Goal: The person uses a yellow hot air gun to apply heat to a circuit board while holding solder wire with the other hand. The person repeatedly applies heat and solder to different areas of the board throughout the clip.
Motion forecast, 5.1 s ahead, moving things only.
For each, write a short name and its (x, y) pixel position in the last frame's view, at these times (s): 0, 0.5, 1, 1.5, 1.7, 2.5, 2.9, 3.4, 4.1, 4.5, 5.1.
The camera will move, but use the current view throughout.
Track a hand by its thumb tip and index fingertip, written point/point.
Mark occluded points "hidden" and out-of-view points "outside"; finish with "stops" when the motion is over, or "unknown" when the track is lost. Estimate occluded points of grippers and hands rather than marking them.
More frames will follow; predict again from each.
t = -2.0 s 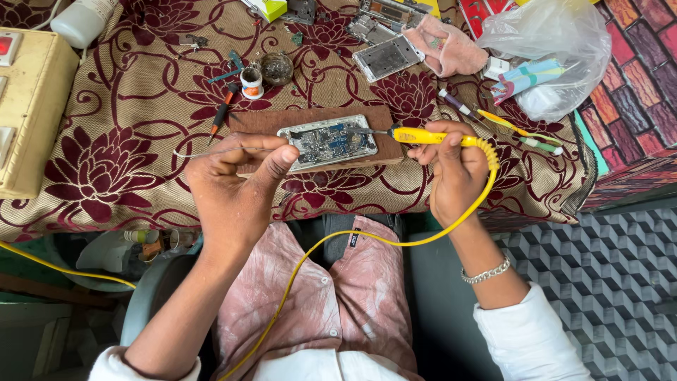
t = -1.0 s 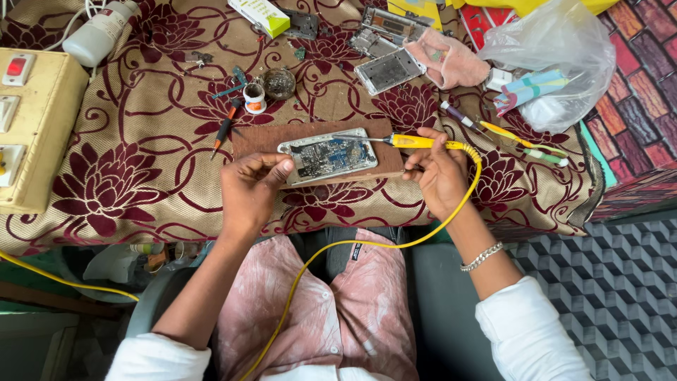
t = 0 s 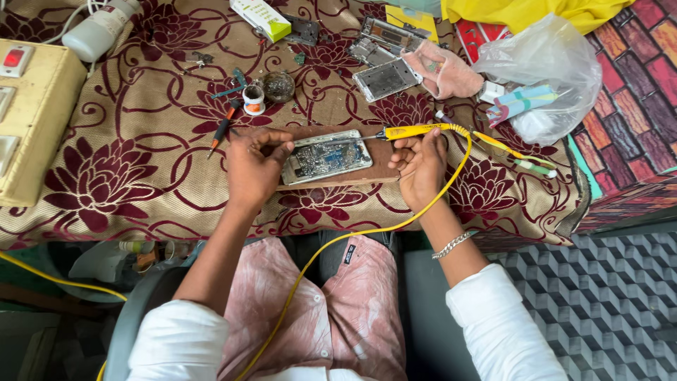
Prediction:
yellow soldering iron: (407, 132) (407, 138) (408, 139) (414, 141) (415, 141) (411, 138) (414, 140) (390, 135) stops
left hand: (291, 145)/(289, 136) (290, 145)/(288, 137) (293, 149)/(291, 143) (290, 144)/(277, 116) (290, 144)/(274, 113) (285, 140)/(269, 110) (283, 141)/(265, 111) (274, 140)/(265, 121) stops
right hand: (439, 130)/(417, 133) (445, 133)/(412, 131) (444, 133)/(412, 134) (451, 133)/(416, 136) (452, 134)/(418, 136) (448, 135)/(416, 133) (452, 131)/(417, 133) (430, 125)/(395, 127) (426, 126)/(392, 129) stops

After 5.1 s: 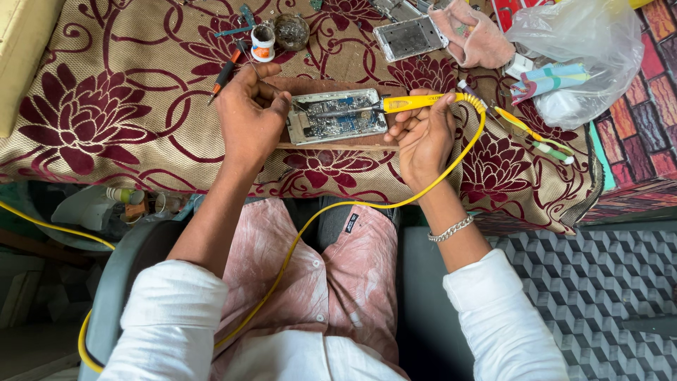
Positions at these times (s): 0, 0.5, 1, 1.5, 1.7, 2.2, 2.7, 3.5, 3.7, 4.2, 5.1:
yellow soldering iron: (408, 103) (406, 103) (407, 102) (406, 101) (407, 101) (401, 94) (386, 90) (390, 78) (392, 79) stops
right hand: (455, 96)/(415, 94) (454, 95)/(414, 94) (453, 95)/(415, 94) (455, 95)/(415, 93) (455, 94)/(415, 92) (447, 84)/(411, 85) (410, 76)/(396, 79) (414, 52)/(405, 77) (418, 56)/(407, 73) (414, 60)/(405, 73) (426, 57)/(409, 75)

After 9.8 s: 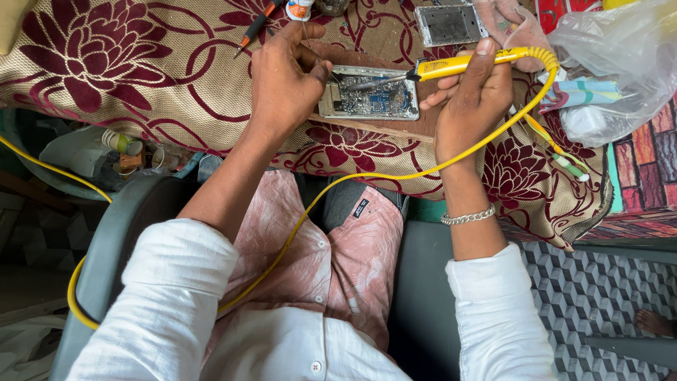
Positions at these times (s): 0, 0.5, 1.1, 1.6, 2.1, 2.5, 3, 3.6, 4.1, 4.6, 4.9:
yellow soldering iron: (444, 68) (445, 69) (442, 69) (457, 78) (472, 91) (462, 90) stops
right hand: (488, 48)/(458, 63) (491, 51)/(460, 59) (486, 53)/(459, 58) (504, 71)/(469, 74) (512, 83)/(480, 90) (504, 86)/(474, 89) (502, 84)/(471, 88) (497, 81)/(465, 92) (496, 76)/(463, 95) (490, 74)/(465, 93) (500, 76)/(470, 92)

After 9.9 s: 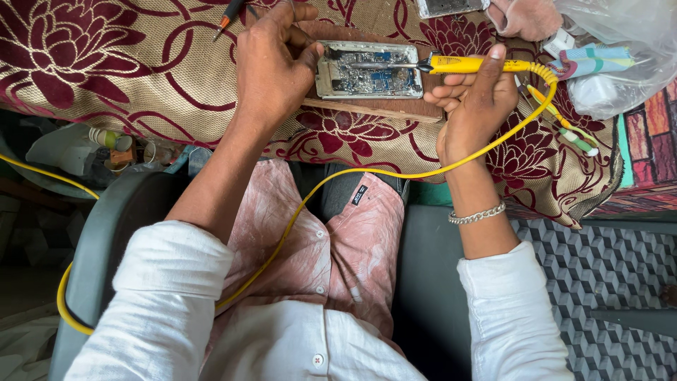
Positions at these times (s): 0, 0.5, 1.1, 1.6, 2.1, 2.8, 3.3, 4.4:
yellow soldering iron: (457, 65) (454, 66) (451, 73) stops
right hand: (502, 52)/(468, 69) (497, 52)/(463, 72) (486, 63)/(460, 75) (478, 68)/(453, 78) (486, 69)/(461, 78) (485, 72)/(460, 83) (482, 72)/(453, 83) (485, 66)/(453, 82)

